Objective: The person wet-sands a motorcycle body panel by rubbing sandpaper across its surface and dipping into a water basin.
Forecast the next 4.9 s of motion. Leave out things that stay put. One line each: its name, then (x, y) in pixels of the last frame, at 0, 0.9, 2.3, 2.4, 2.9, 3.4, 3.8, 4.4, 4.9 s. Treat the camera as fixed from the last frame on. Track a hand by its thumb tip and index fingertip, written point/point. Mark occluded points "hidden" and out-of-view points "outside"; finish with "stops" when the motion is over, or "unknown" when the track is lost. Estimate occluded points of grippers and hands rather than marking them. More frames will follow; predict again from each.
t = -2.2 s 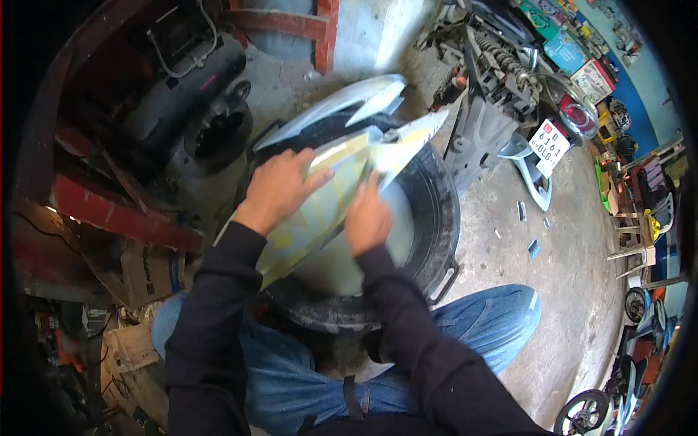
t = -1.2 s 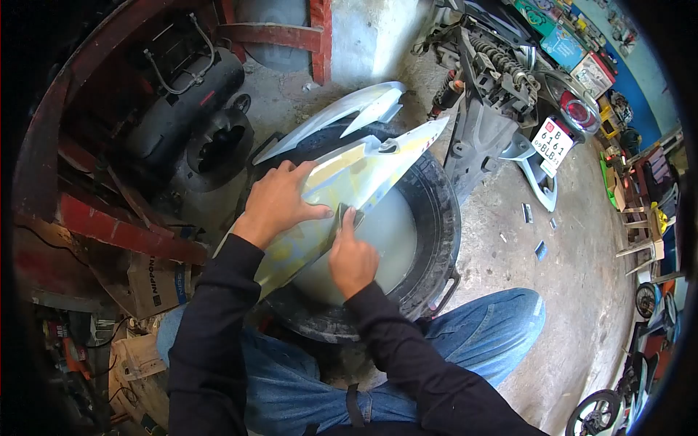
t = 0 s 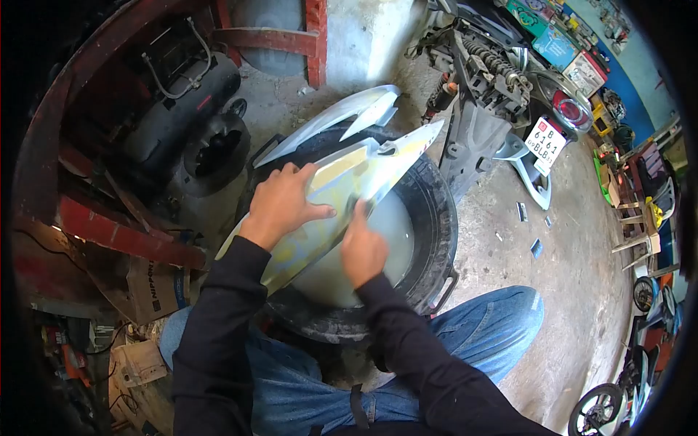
small dark sandpaper piece: (358, 206) (384, 168) (348, 210) (366, 184) (352, 211) (340, 219) (343, 217) (372, 191) (374, 254)
left hand: (329, 210)/(311, 167) (330, 209)/(313, 168) (329, 208)/(308, 171) (329, 208)/(308, 168) (331, 207)/(311, 168) (327, 206)/(309, 165) (329, 204)/(312, 162) (310, 198)/(302, 151) (310, 198)/(300, 150)
right hand: (350, 215)/(364, 192) (379, 180)/(389, 163) (340, 225)/(353, 206) (352, 194)/(372, 171) (341, 227)/(358, 202) (334, 234)/(345, 211) (344, 218)/(356, 194) (381, 199)/(379, 193) (371, 242)/(366, 243)

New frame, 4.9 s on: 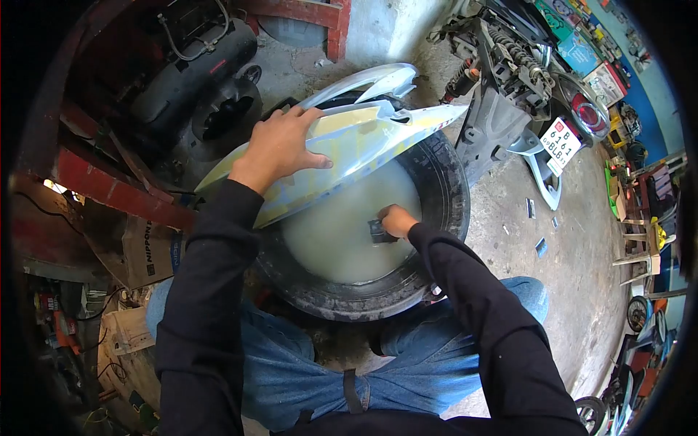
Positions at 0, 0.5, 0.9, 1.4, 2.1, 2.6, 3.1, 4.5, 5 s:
small dark sandpaper piece: (381, 231) (374, 170) (377, 146) (359, 227) (359, 216) hidden hidden hidden hidden
left hand: (323, 163)/(317, 113) (325, 169)/(314, 120) (323, 175)/(314, 113) (320, 176)/(313, 115) (330, 155)/(313, 118) (330, 147)/(317, 125) (325, 148)/(312, 121) (336, 156)/(327, 130) (337, 154)/(329, 128)
right hand: (379, 219)/(373, 219) (380, 163)/(366, 150) (390, 141)/(371, 123) (369, 222)/(342, 178) (371, 209)/(351, 161) (416, 169)/(409, 123) (390, 193)/(381, 142) (401, 162)/(398, 146) (392, 167)/(388, 154)

